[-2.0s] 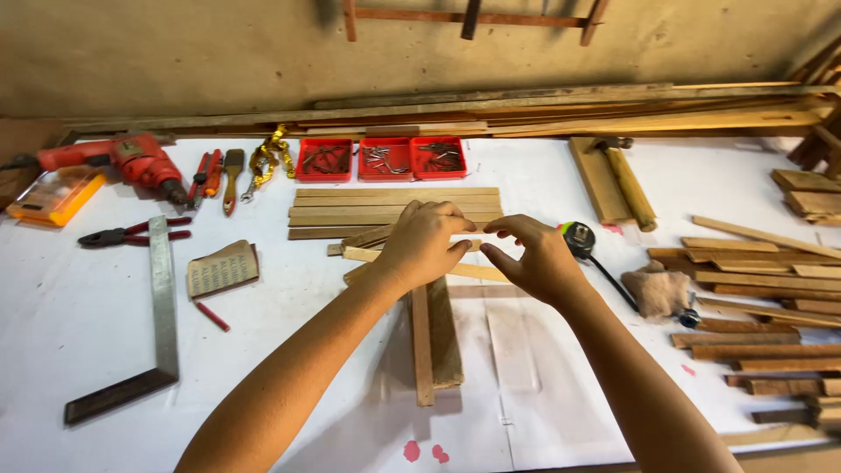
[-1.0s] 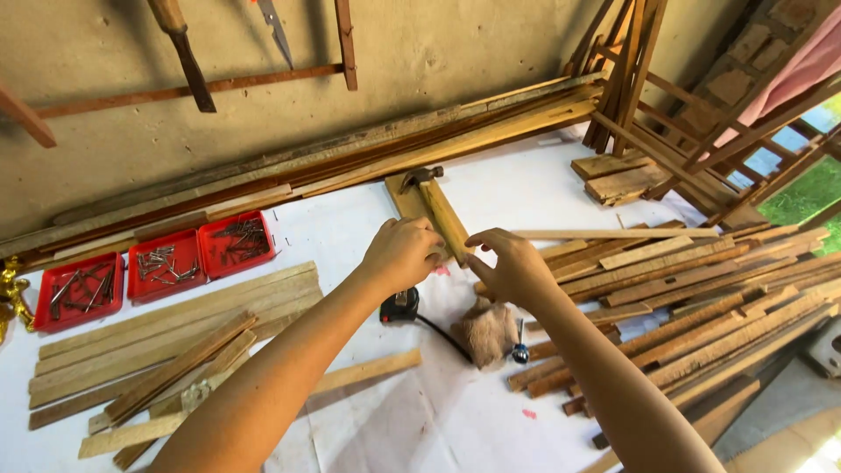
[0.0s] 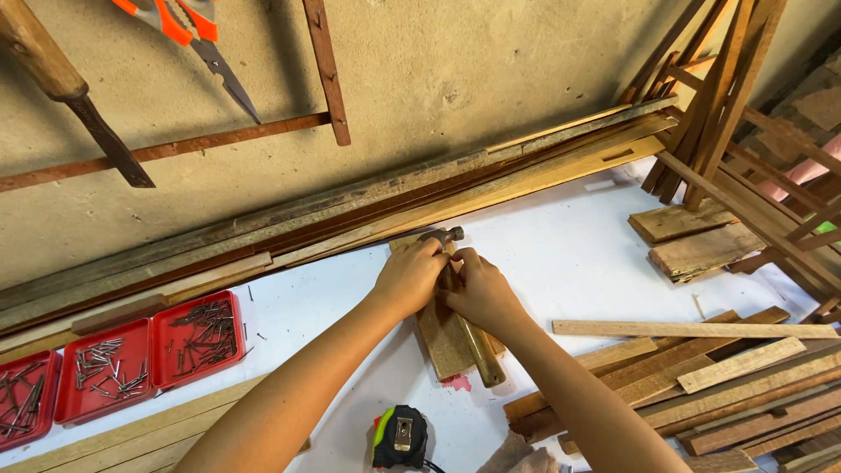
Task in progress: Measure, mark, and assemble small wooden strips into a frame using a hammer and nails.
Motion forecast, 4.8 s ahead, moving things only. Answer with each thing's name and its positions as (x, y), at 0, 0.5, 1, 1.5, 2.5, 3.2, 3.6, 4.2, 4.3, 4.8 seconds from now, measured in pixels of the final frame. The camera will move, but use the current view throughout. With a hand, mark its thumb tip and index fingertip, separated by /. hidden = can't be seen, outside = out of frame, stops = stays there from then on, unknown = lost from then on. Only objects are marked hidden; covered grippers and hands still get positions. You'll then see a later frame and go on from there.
claw hammer with wooden handle: (464, 315) (470, 353) (396, 471) outside outside outside outside outside outside outside
left hand: (432, 272)/(445, 264) (420, 306)/(435, 302) (321, 435)/(330, 383) outside outside outside outside outside outside outside
right hand: (443, 293)/(457, 259) (438, 341)/(449, 292) outside/(352, 434) outside outside outside outside outside outside outside

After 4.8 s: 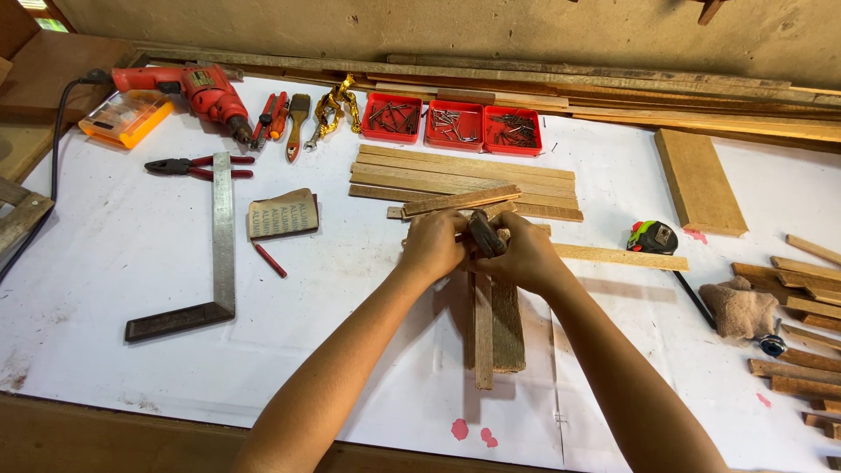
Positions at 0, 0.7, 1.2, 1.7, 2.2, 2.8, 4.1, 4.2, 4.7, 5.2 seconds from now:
claw hammer with wooden handle: (490, 242) (511, 223) (514, 225) (542, 214) (539, 220) (533, 248) (562, 276) stops
left hand: (461, 246)/(469, 231) (482, 244)/(474, 239) stops
right hand: (470, 269)/(494, 234) (484, 233)/(481, 213) (487, 234)/(486, 215) (516, 222)/(530, 231) (514, 225)/(523, 230) (499, 236)/(499, 233) (501, 245)/(505, 245) (500, 248)/(511, 250) (495, 246)/(497, 240) (502, 246)/(509, 243)

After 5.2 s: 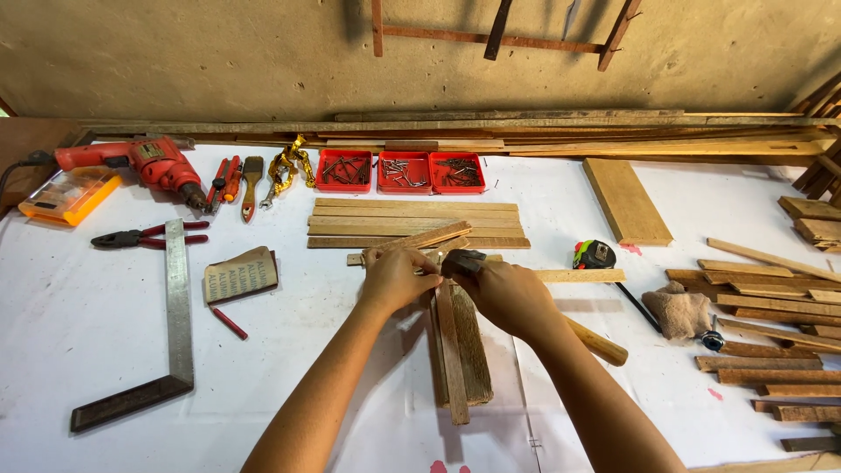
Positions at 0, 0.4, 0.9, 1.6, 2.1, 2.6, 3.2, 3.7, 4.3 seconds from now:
claw hammer with wooden handle: (519, 298) (517, 299) (492, 266) (504, 285) (472, 262) (473, 259) stops
left hand: (440, 281)/(435, 277) (440, 281)/(437, 276) (449, 289)/(425, 274) (441, 289)/(432, 268) (425, 279)/(426, 264) (424, 280)/(424, 265) (425, 278)/(402, 285) (450, 306)/(408, 259) (428, 282)/(429, 266)
right hand: (459, 277)/(466, 274) (457, 279)/(460, 274) (457, 277)/(459, 257) (452, 276)/(457, 261) (452, 284)/(465, 269) (458, 276)/(456, 254) (463, 276)/(476, 270) (458, 277)/(462, 254) (464, 272)/(461, 252)

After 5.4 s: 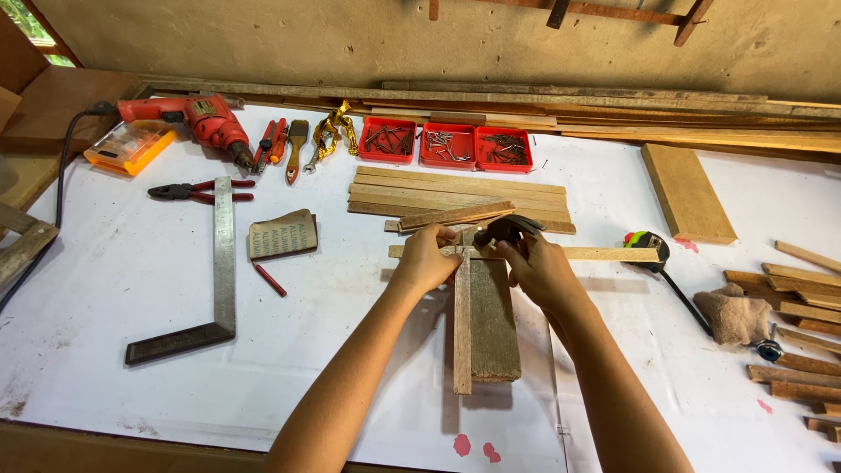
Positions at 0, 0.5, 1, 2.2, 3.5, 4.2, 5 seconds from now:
claw hammer with wooden handle: (516, 239) (516, 238) (507, 242) (520, 259) (539, 282) (546, 283) (532, 291)
long pale wooden strip: (523, 252) (524, 255) (525, 253) (525, 250) (525, 249) (530, 251) (540, 227)
short brown wooden strip: (463, 319) (459, 320) (455, 321) (453, 319) (450, 320) (442, 318) (440, 299)
left hand: (462, 257)/(452, 237) (462, 257)/(449, 238) (463, 259)/(447, 232) (463, 257)/(449, 231) (462, 260)/(449, 233) (462, 252)/(460, 245) (466, 223)/(464, 214)
right hand: (498, 244)/(500, 233) (499, 246)/(504, 237) (486, 244)/(479, 235) (481, 240)/(486, 228) (476, 252)/(478, 250) (497, 267)/(502, 243) (510, 245)/(505, 224)

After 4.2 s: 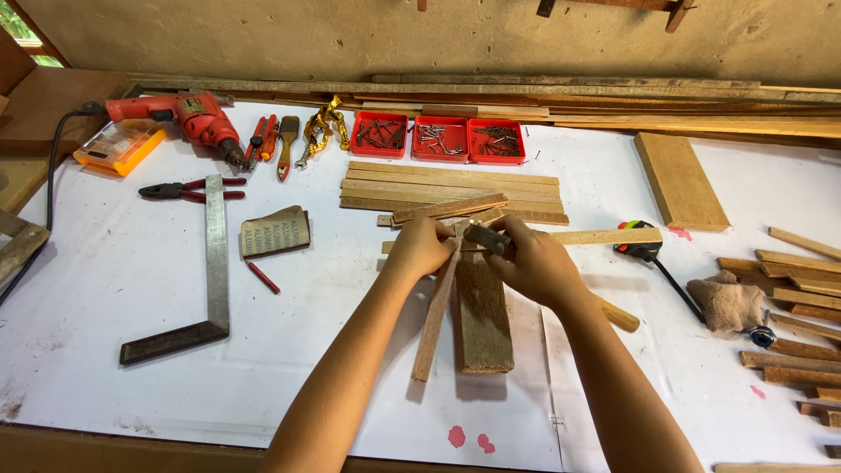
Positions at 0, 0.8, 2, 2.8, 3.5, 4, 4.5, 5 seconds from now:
claw hammer with wooden handle: (539, 272) (525, 281) stops
long pale wooden strip: (523, 240) (532, 216) (544, 225) (533, 228) (508, 248) (504, 254) (495, 249) (486, 247)
short brown wooden strip: (436, 310) (434, 290) (444, 268) (444, 282) (429, 309) (425, 320) (427, 317) (435, 320)
left hand: (455, 244)/(453, 237) (458, 214)/(456, 205) (472, 203)/(473, 216) (462, 203)/(462, 211) (440, 231)/(441, 238) (454, 263)/(450, 229) (444, 252)/(448, 237) (448, 258)/(465, 234)
right hand: (490, 258)/(494, 233) (501, 234)/(495, 213) (486, 213)/(484, 189) (476, 221)/(471, 196) (470, 254)/(470, 232) (468, 259)/(467, 237) (483, 270)/(485, 255) (488, 299)/(473, 274)

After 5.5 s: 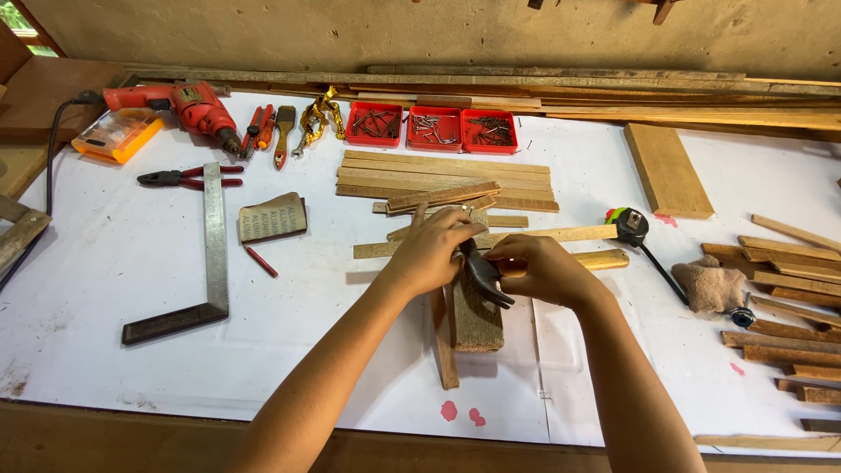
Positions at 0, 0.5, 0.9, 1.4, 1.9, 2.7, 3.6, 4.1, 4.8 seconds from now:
claw hammer with wooden handle: (528, 265) (610, 283) (693, 333) (699, 343) stops
long pale wooden strip: (489, 240) (489, 240) (489, 240) (489, 240) (489, 240) (496, 244) (501, 244) (502, 246) (503, 251)
left hand: (456, 262)/(482, 229) (557, 312)/(576, 254) (642, 328)/(656, 293) (653, 328)/(665, 294) (620, 304)/(628, 284) (423, 257)/(438, 235) (425, 250)/(429, 235) (420, 253)/(425, 237) (418, 255)/(421, 245)
right hand: (496, 283)/(484, 262) (573, 279)/(565, 259) (654, 312)/(652, 297) (668, 315)/(668, 301) (632, 279)/(636, 257) (465, 264)/(450, 231) (446, 254)/(437, 231) (440, 256)/(436, 234) (439, 262)/(435, 240)

